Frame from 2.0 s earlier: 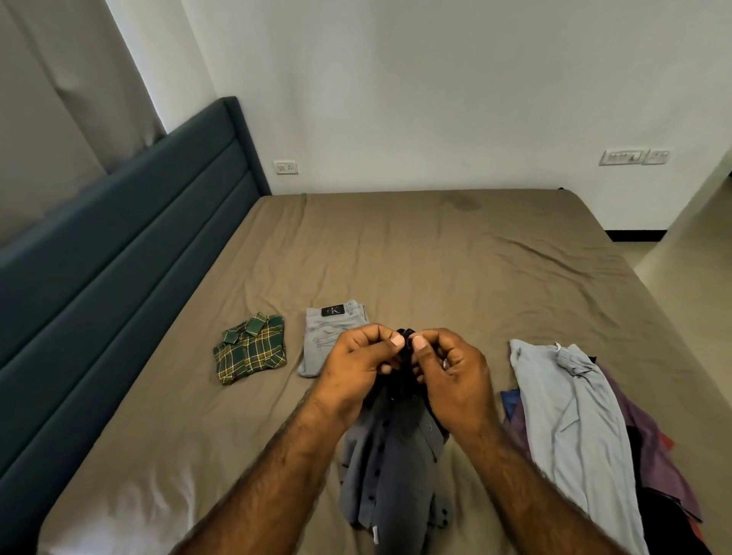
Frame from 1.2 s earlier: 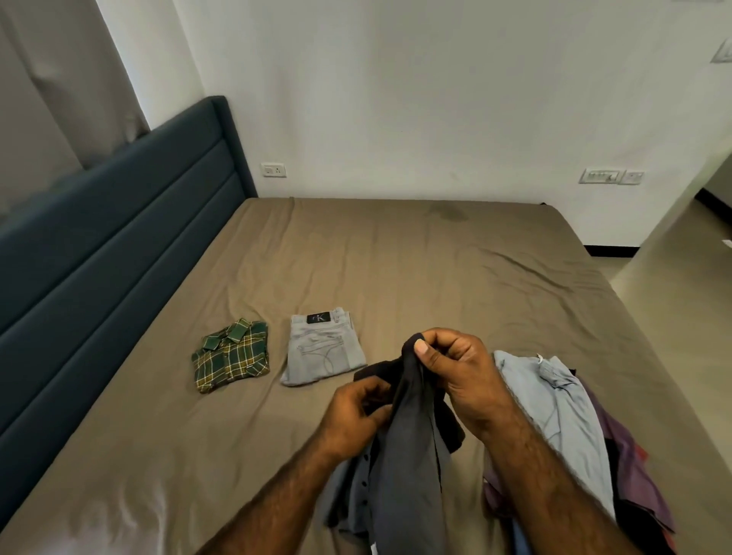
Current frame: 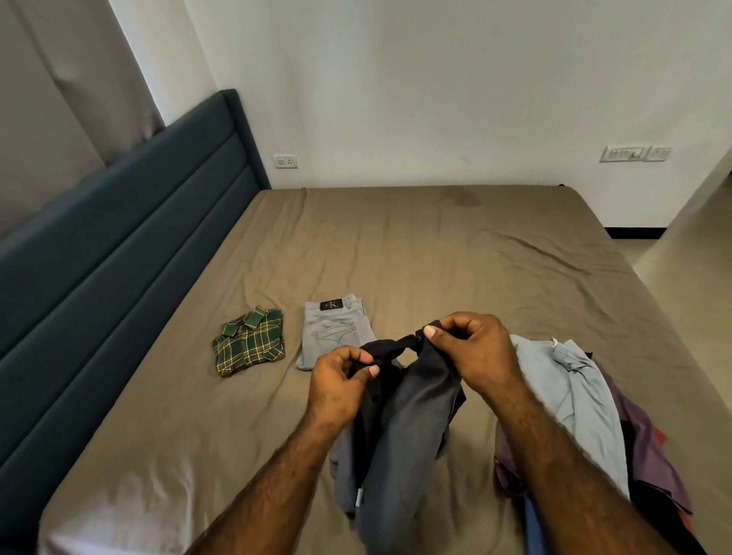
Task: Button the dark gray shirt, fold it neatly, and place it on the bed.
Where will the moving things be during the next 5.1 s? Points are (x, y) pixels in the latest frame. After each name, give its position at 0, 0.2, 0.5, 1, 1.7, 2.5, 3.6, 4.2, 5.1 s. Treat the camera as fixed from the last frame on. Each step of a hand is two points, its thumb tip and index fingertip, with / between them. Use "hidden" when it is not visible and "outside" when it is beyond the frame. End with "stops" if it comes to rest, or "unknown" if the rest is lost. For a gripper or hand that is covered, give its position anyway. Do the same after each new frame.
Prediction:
dark gray button-up shirt: (398, 429) (386, 446) (390, 456) (393, 456) (395, 443) (392, 438) (401, 449) (392, 441) (375, 430)
left hand: (374, 372)/(371, 363) (376, 369)/(374, 365) (394, 381)/(393, 377) (403, 378)/(404, 376) (401, 365)/(407, 360) (405, 362)/(408, 357) (397, 370)/(389, 360) (395, 364)/(386, 347) (361, 340)/(358, 327)
right hand: (428, 326)/(430, 335) (411, 359)/(419, 372) (409, 379)/(404, 380) (415, 376)/(409, 370) (414, 370)/(414, 361) (421, 367)/(417, 356) (412, 376)/(413, 373) (415, 367)/(410, 365) (379, 375)/(387, 359)

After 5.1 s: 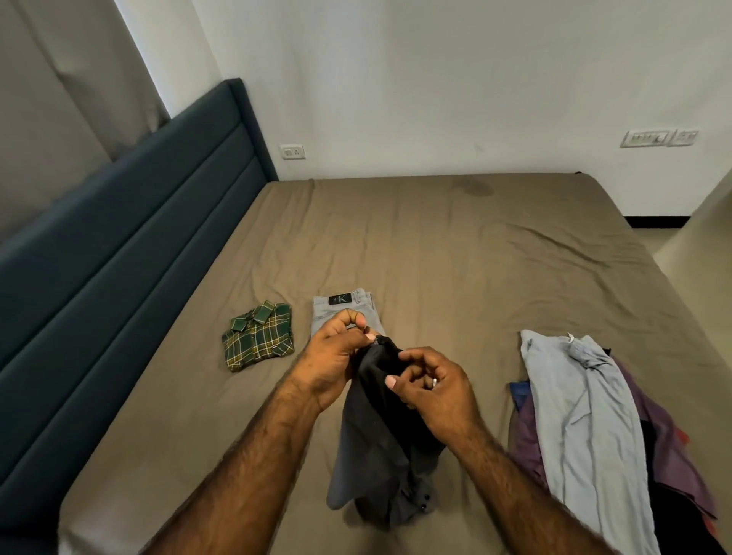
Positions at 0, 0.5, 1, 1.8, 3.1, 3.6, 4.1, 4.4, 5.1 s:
dark gray button-up shirt: (384, 437) (385, 439) (409, 433) (418, 441) (404, 436) (406, 424) (437, 424) (454, 425) (457, 430)
left hand: (370, 342)/(367, 329) (397, 333)/(387, 322) (425, 381)/(417, 368) (397, 366)/(398, 371) (415, 352)/(414, 364) (424, 345)/(425, 355) (443, 343)/(437, 343) (446, 340)/(446, 346) (449, 340)/(460, 352)
right hand: (389, 378)/(397, 361) (392, 360)/(409, 357) (434, 326)/(429, 342) (443, 373)/(434, 359) (430, 356)/(448, 337) (442, 353)/(452, 329) (453, 347)/(475, 328) (459, 346)/(486, 327) (460, 349)/(458, 341)

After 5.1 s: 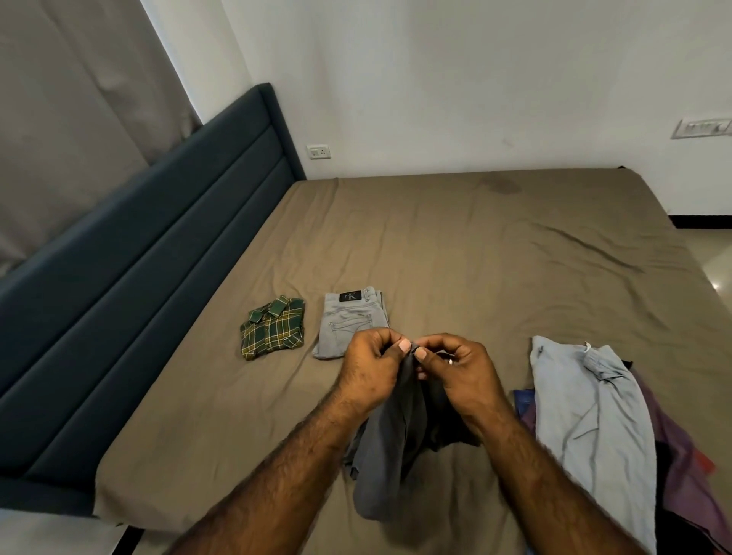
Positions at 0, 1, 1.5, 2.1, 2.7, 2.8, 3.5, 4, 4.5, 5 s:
dark gray button-up shirt: (403, 429) (402, 424) (397, 427) (387, 423) (294, 414) (281, 413) (297, 404) (387, 418) (404, 452) (382, 442)
left hand: (406, 341)/(413, 354) (405, 338)/(412, 347) (402, 334)/(405, 340) (367, 359)/(367, 355) (302, 346)/(300, 344) (296, 348)/(295, 346) (290, 326)/(288, 324) (358, 332)/(348, 333) (371, 380)/(369, 376) (348, 370)/(348, 366)
right hand: (417, 351)/(413, 343) (420, 329)/(421, 330) (404, 359)/(405, 362) (430, 369)/(432, 361) (352, 382)/(344, 355) (348, 381)/(335, 354) (344, 362)/(349, 358) (441, 397)/(438, 386) (448, 366)/(457, 381) (450, 380)/(442, 372)

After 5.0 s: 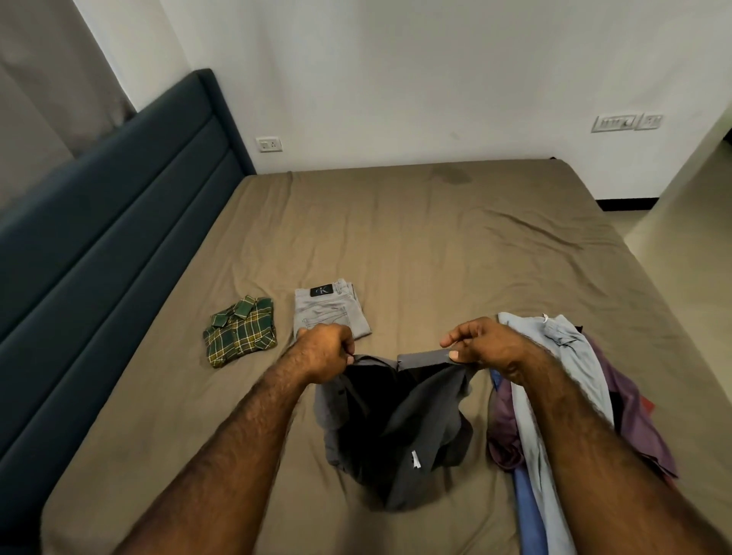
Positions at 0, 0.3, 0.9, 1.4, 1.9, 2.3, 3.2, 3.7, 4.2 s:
dark gray button-up shirt: (395, 423) (388, 419) (399, 423) (401, 431) (402, 412) (399, 408) (407, 407) (388, 388) (387, 391)
left hand: (351, 357)/(351, 354) (353, 342)/(349, 341) (394, 354)/(399, 356) (401, 355)/(405, 352) (405, 328)/(409, 317) (403, 321)/(403, 311) (355, 339)/(359, 342) (361, 338)/(355, 330) (330, 351)/(341, 339)
right hand: (452, 355)/(444, 349) (434, 348)/(438, 359) (405, 346)/(403, 346) (407, 355)/(406, 346) (415, 328)/(411, 322) (414, 317)/(409, 311) (436, 332)/(440, 338) (446, 314)/(443, 328) (438, 342)/(433, 342)

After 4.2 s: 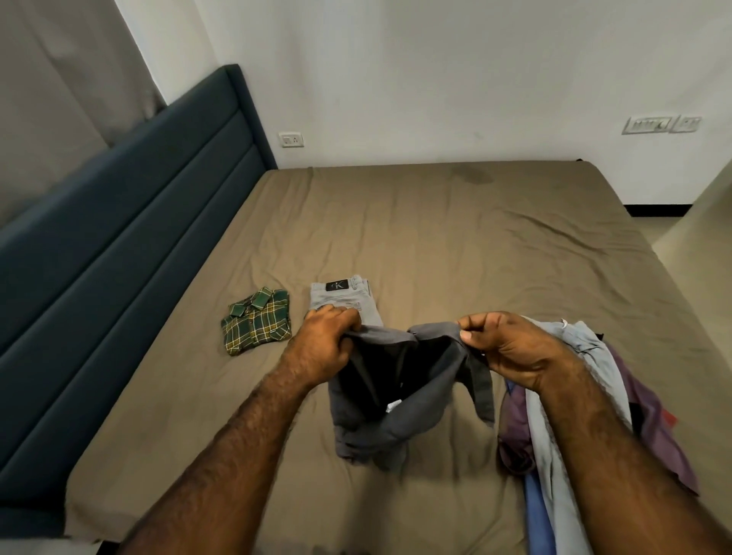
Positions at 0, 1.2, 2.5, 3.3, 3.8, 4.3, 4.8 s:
dark gray button-up shirt: (400, 387) (400, 398) (401, 394) (397, 397) (396, 399) (407, 398) (416, 405)
left hand: (344, 344)/(356, 333) (407, 333)/(414, 338) (411, 318)/(411, 318) (387, 329)/(390, 317) (354, 333)/(339, 339) (339, 319)/(340, 311) (371, 322)/(379, 316)
right hand: (454, 340)/(448, 340) (419, 330)/(429, 309) (424, 313)/(445, 299) (420, 325)/(423, 316) (444, 343)/(464, 361) (465, 332)/(468, 346) (457, 334)/(456, 341)

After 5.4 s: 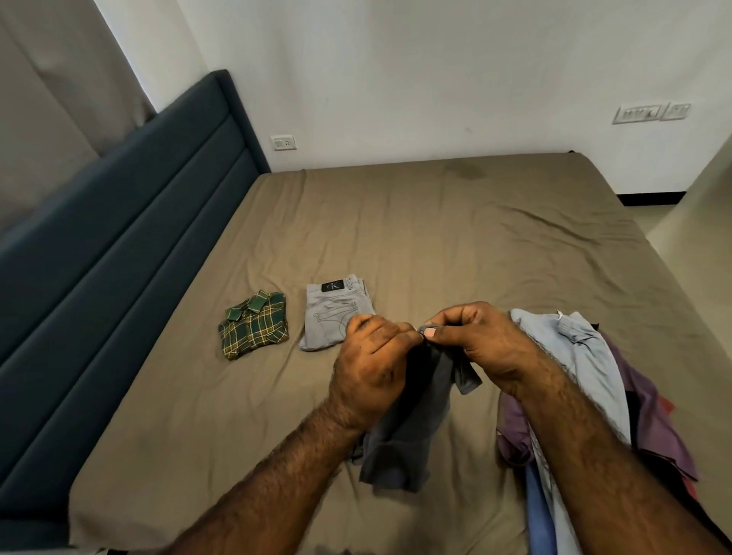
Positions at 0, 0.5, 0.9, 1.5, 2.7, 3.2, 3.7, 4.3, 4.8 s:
dark gray button-up shirt: (409, 412) (401, 419) (395, 423) (395, 423) (411, 322) (413, 331) (411, 361) (445, 352) (428, 342)
left hand: (402, 336)/(413, 335) (411, 350)/(424, 336) (412, 346)/(416, 345) (410, 332)/(414, 343) (403, 356)/(407, 329) (366, 317)/(375, 309) (360, 302)/(376, 286) (414, 294)/(414, 301) (394, 197)/(386, 211)
right hand: (425, 331)/(423, 338) (422, 348)/(424, 348) (428, 336)/(421, 333) (425, 338)/(422, 330) (453, 289)/(427, 307) (427, 308)/(417, 303) (452, 297)/(431, 308) (441, 285)/(439, 279) (459, 300)/(454, 247)

